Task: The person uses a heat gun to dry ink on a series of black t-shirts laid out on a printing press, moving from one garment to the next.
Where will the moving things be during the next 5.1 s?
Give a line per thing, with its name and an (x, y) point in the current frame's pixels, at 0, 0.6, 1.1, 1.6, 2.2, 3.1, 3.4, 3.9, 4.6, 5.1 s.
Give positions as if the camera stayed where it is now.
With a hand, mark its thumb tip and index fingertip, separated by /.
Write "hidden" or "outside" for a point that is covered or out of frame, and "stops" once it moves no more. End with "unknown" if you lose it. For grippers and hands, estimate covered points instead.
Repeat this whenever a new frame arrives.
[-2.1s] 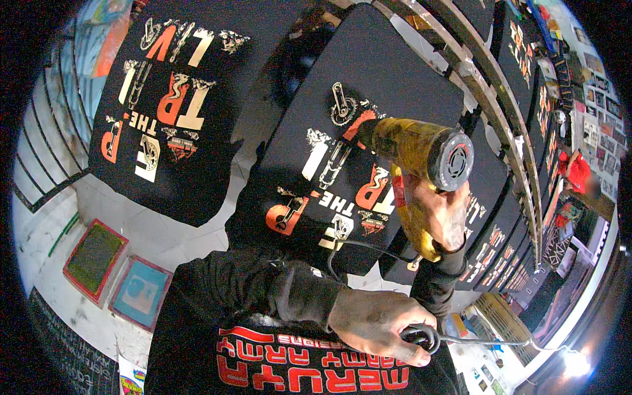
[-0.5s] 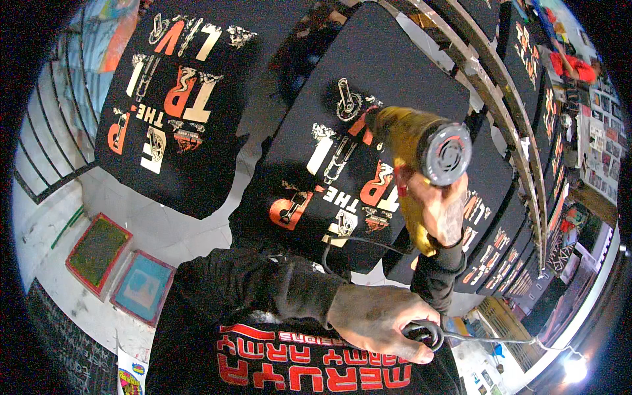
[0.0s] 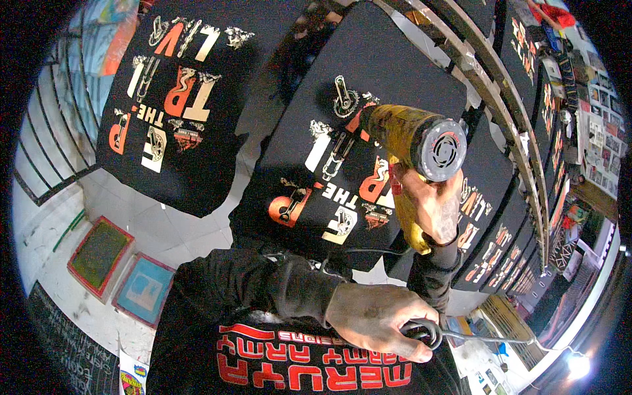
yellow heat gun: (415, 141) (400, 146) (409, 180) (430, 206) (417, 209) (410, 220) (405, 224) (400, 233) (405, 239) (409, 235)
dark power cord: (424, 333) (423, 329) (419, 330) (415, 336) (412, 336) (402, 342) (400, 344) stops
left hand: (426, 360)/(415, 345) (428, 358)/(414, 343) (424, 357)/(411, 344) (418, 361)/(406, 347) (416, 362)/(405, 347) (406, 368)/(395, 351) (402, 368)/(395, 354) (400, 368)/(394, 354) stops
right hand: (405, 176)/(413, 149) (401, 179)/(408, 146) (406, 210)/(415, 178) (424, 232)/(433, 213) (411, 236)/(422, 212) (401, 248)/(414, 227) (394, 252)/(415, 223) (389, 261)/(414, 229) (394, 266)/(414, 237) (402, 262)/(419, 237)

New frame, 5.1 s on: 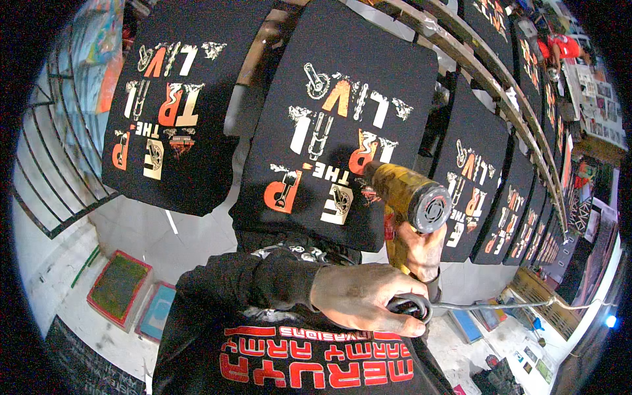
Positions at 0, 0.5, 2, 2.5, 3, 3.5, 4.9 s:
yellow heat gun: (407, 196) (418, 169) (209, 176) (194, 181) (176, 180) (184, 173) (146, 179)
dark power cord: (412, 307) (411, 309) (272, 386) (185, 351) (122, 326) (128, 302) (112, 282)
left hand: (419, 334)/(410, 321) (418, 334)/(409, 324) (275, 374)/(285, 361) (198, 346)/(210, 336) (145, 338)/(169, 335) (147, 312)/(169, 310) (84, 192)/(96, 196)
right hand: (406, 225)/(417, 196) (413, 196)/(429, 172) (206, 213)/(226, 173) (186, 214)/(207, 183) (161, 211)/(193, 181) (171, 201)/(195, 175) (140, 201)/(160, 166)

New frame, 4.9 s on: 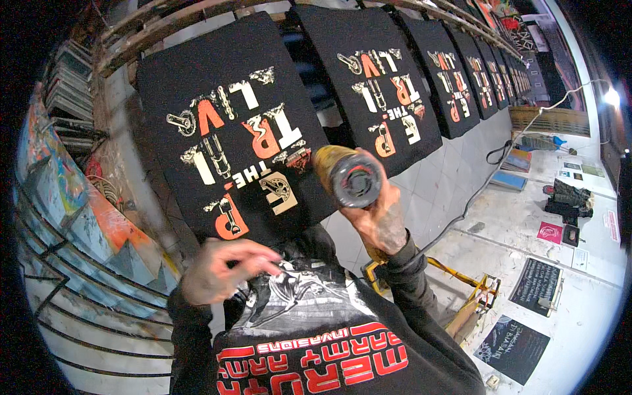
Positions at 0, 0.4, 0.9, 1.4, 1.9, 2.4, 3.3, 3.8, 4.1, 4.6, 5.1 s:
yellow heat gun: (346, 175) (351, 170) (354, 160) (337, 173) (352, 161) (354, 178) (323, 151) (319, 155) (307, 158) (299, 141) (302, 127)
left hand: (265, 262)/(274, 257) (236, 329)/(245, 333) (247, 309)/(244, 286) (244, 307)/(245, 289) (254, 310)/(246, 284) (253, 307)/(247, 285) (252, 306)/(248, 284) (256, 305)/(252, 283) stops
right hand: (347, 200)/(364, 150) (349, 198)/(359, 161) (352, 190)/(362, 161) (346, 203)/(347, 169) (354, 189)/(365, 154) (369, 205)/(378, 173) (328, 180)/(340, 146) (336, 180)/(343, 151) (317, 186)/(327, 151) (303, 172)/(312, 131) (313, 160)/(325, 115)

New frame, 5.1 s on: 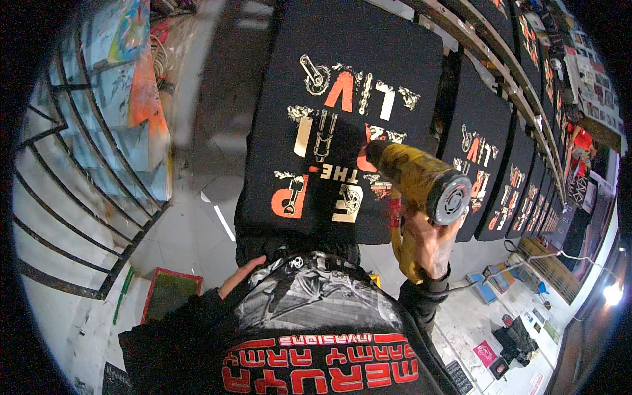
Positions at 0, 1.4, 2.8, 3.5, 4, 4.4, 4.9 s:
yellow heat gun: (421, 182) (433, 161) (367, 210) (328, 241) (337, 241) (330, 257) (332, 255)
left hand: (260, 282)/(264, 259) (262, 283)/(265, 257) (262, 282)/(267, 260) (297, 287)/(300, 269) (326, 287)/(324, 264) (328, 290)/(328, 264) (324, 278)/(328, 262)
right hand: (413, 215)/(441, 186) (428, 192)/(444, 168) (362, 240)/(381, 191) (343, 270)/(336, 214) (349, 254)/(342, 212) (346, 261)/(334, 221) (357, 244)/(337, 217)

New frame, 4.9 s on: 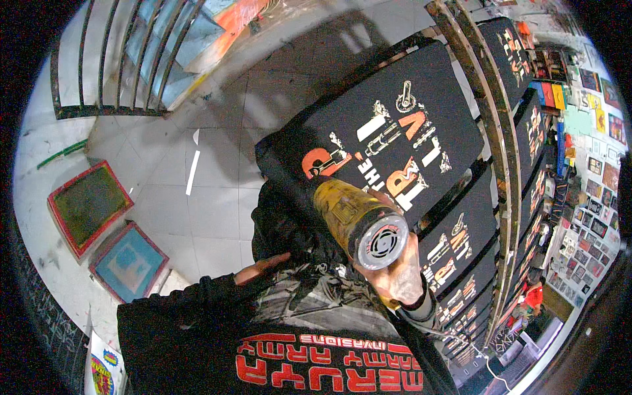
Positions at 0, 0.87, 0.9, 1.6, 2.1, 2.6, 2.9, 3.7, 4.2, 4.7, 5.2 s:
yellow heat gun: (357, 220) (353, 197) (352, 198) (344, 199) (367, 178) (356, 192) (356, 216) (461, 165) (464, 160) stops
left hand: (283, 266)/(293, 255) (284, 276)/(294, 259) (284, 275)/(294, 259) (282, 262)/(296, 260) (287, 258)/(301, 264) (272, 273)/(281, 256) (266, 275)/(273, 259) (291, 199)/(307, 162) (290, 201)/(313, 171) (286, 196)/(311, 173) (289, 193)/(309, 172)
right hand: (397, 216)/(384, 189) (362, 215)/(367, 175) (358, 217)/(366, 175) (344, 233)/(363, 166) (354, 213)/(382, 157) (354, 223)/(377, 170) (351, 245)/(377, 189) (461, 190)/(470, 176) (450, 185)/(462, 174) (464, 180)/(464, 169) (460, 177)/(464, 165)

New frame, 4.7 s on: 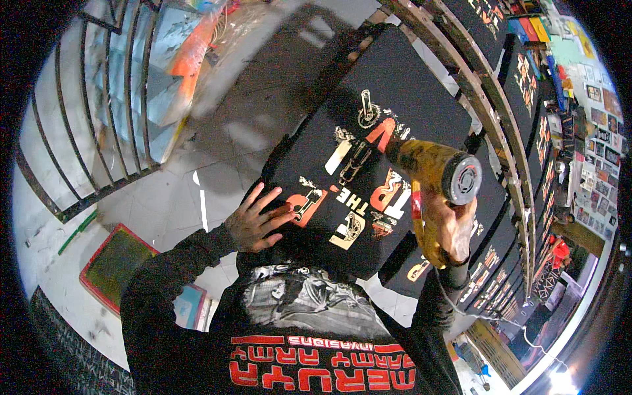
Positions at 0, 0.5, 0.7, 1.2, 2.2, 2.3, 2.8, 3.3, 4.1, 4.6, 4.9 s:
yellow heat gun: (436, 171) (437, 167) (443, 157) (451, 145) (448, 135) (435, 146) (432, 154) (445, 150) (450, 151) (425, 143) (352, 27)
dark power cord: (464, 313) (464, 313) (464, 313) (464, 313) (464, 313) (464, 313) (464, 313) (464, 313) (464, 313) (464, 313) (415, 251)
left hand: (279, 238)/(294, 214) (282, 233)/(294, 211) (284, 233)/(295, 211) (283, 233)/(289, 217) (279, 233)/(289, 219) (279, 233)/(288, 220) (275, 231)/(285, 219) (284, 230)/(293, 207) (281, 226)/(291, 208) (273, 227)/(283, 188) (179, 184)/(194, 90)
right hand: (439, 194)/(440, 178) (435, 191)/(439, 174) (439, 182)/(444, 167) (446, 171)/(451, 156) (441, 153)/(446, 135) (447, 156)/(444, 141) (427, 180)/(431, 160) (436, 182)/(442, 160) (439, 181)/(442, 163) (412, 172)/(424, 153) (355, 60)/(368, 49)

